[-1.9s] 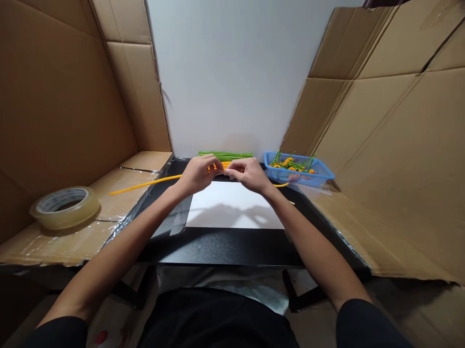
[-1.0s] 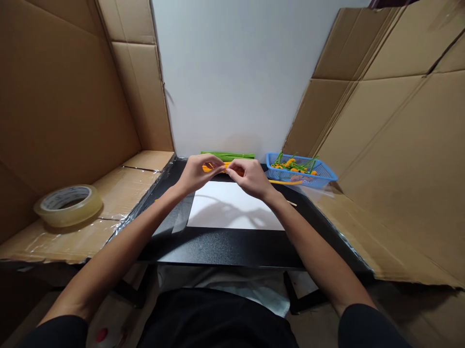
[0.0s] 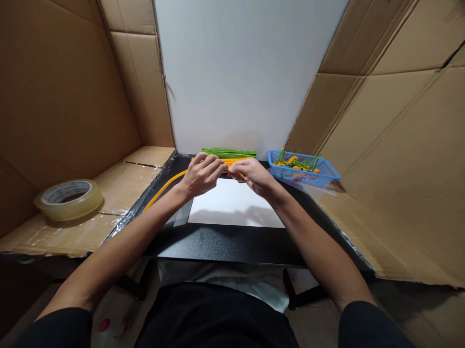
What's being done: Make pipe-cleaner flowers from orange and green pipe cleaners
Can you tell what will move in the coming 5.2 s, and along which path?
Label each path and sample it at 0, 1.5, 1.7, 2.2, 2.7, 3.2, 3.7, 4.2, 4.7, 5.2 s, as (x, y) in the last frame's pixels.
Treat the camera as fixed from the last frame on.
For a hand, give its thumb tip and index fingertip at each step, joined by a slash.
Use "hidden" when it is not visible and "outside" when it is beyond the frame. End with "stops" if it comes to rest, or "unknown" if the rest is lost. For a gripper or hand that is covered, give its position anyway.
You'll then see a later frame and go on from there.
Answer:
long orange pipe cleaner: (227, 169) (226, 168) (228, 169) (224, 175) (239, 199) (250, 233) (251, 260) (251, 228) (250, 201) (248, 204)
left hand: (220, 167)/(224, 171) (220, 169)/(224, 172) (220, 170)/(225, 173) (222, 176)/(221, 184) (240, 200)/(237, 209) (253, 238)/(240, 244) (261, 257)/(249, 269) (241, 226)/(250, 237) (244, 201)/(242, 206) (246, 206)/(244, 207)
right hand: (230, 171)/(235, 175) (227, 168)/(231, 175) (228, 171)/(236, 176) (226, 178)/(228, 181) (237, 200)/(245, 202) (240, 240)/(265, 243) (242, 259)/(263, 269) (256, 222)/(264, 249) (250, 196)/(254, 211) (254, 205)/(255, 210)

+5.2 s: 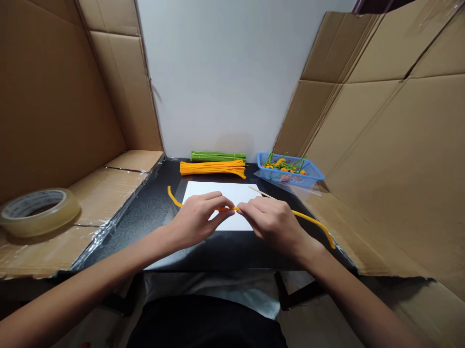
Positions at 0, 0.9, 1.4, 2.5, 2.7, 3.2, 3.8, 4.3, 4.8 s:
long orange pipe cleaner: (235, 209) (182, 195) (184, 197) (161, 195) (161, 195) (157, 184) (124, 158) (159, 176) (192, 145)
thin wooden stick: (264, 194) (264, 194) (264, 194) (247, 195) (248, 196) (249, 192) (251, 195) (246, 191) (246, 190)
left hand: (233, 212)/(232, 212) (191, 195)/(191, 201) (192, 197)/(191, 194) (238, 177)/(234, 179) (239, 178)/(232, 180) (240, 181)/(233, 181) (229, 189)/(232, 188) (233, 185)/(238, 184) (239, 188)/(235, 183)
right hand: (240, 210)/(242, 215) (261, 195)/(259, 199) (257, 190)/(256, 190) (237, 173)/(237, 177) (237, 173)/(238, 181) (240, 175)/(246, 183) (225, 199)/(233, 201) (229, 185)/(235, 194) (233, 182)/(237, 192)

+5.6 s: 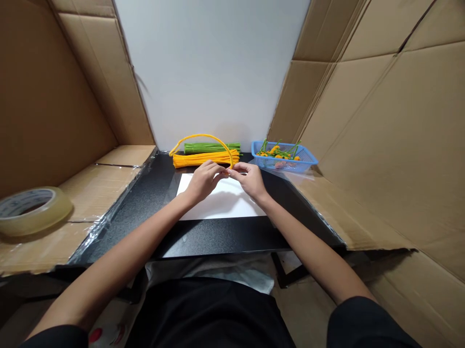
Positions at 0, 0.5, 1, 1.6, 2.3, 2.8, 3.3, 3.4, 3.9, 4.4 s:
long orange pipe cleaner: (190, 136) (165, 187) (169, 216) (285, 231) (293, 237) (290, 244) (297, 248) (299, 247) (305, 248) (304, 249)
thin wooden stick: (235, 173) (232, 172) (239, 163) (250, 157) (245, 163) (246, 161) (248, 156) stops
left hand: (227, 174)/(226, 174) (225, 172)/(224, 174) (222, 165)/(218, 168) (224, 160)/(221, 162) (227, 167)/(222, 169) (224, 165)/(221, 169) (229, 171)/(228, 175) (229, 172)/(228, 177) (234, 173)/(227, 179) (236, 172)/(229, 180)
right hand: (226, 171)/(228, 172) (227, 171)/(227, 172) (230, 167)/(228, 168) (228, 169)/(229, 165) (228, 167)/(229, 168) (224, 169)/(226, 175) (228, 173)/(230, 179) stops

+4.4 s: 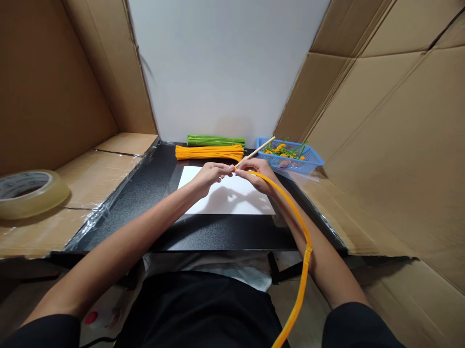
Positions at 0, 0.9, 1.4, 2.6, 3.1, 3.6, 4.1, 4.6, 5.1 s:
long orange pipe cleaner: (308, 251) (293, 238) (291, 236) (290, 236) (282, 232) (285, 232) (291, 224) (287, 221) (283, 223)
left hand: (242, 168)/(233, 175) (243, 158)/(237, 177) (233, 163)/(230, 173) (234, 163)/(230, 166) (231, 161)/(228, 165) (229, 161)/(228, 161) (229, 160)/(230, 164) (238, 162)/(231, 171) (233, 165)/(227, 168)
right hand: (234, 172)/(236, 176) (234, 163)/(234, 167) (234, 163)/(237, 165) (234, 161)/(238, 166) (238, 157)/(240, 165) (234, 164)/(234, 166) (234, 162)/(235, 164) (236, 163)/(236, 163) (236, 162)/(238, 162)

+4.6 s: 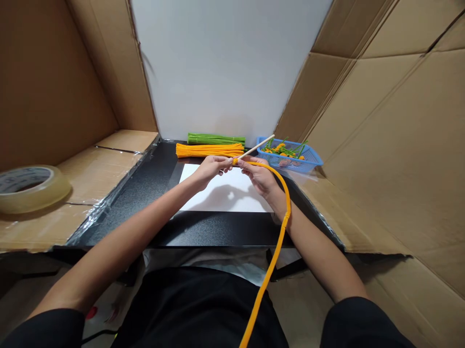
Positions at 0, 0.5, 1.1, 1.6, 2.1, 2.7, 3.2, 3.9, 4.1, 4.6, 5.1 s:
thin wooden stick: (254, 148) (254, 150) (252, 147) (246, 146) (249, 151) (250, 151) (247, 146) (249, 154) (249, 156) (247, 146) (246, 151)
left hand: (238, 160)/(231, 169) (234, 163)/(227, 167) (234, 163)/(233, 171) (232, 162)/(235, 168) (235, 157)/(233, 169) (233, 165)/(230, 162) (227, 167)/(230, 162) (234, 171)/(232, 167) (231, 167)/(232, 166) (235, 165)/(233, 161) (240, 167)/(233, 161)

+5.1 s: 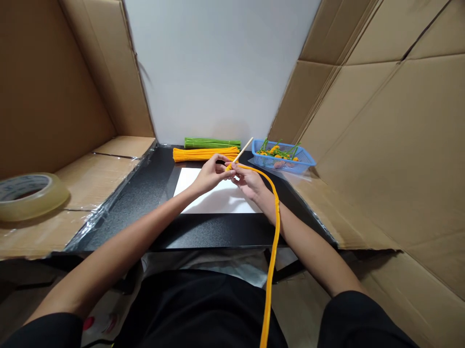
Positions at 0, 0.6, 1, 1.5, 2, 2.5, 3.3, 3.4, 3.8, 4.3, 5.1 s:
long orange pipe cleaner: (278, 211) (274, 206) (276, 205) (272, 206) (291, 200) (279, 200) (273, 198) (272, 199) (274, 199) (275, 200) (270, 200)
left hand: (235, 170)/(228, 164) (229, 165)/(225, 164) (230, 166)/(228, 165) (225, 170)/(226, 172) (225, 171)/(225, 169) (227, 167)/(226, 165) (230, 176)/(229, 168) (227, 175)/(229, 172) (229, 176)/(226, 168) (226, 173)/(222, 177) (227, 173)/(228, 169)

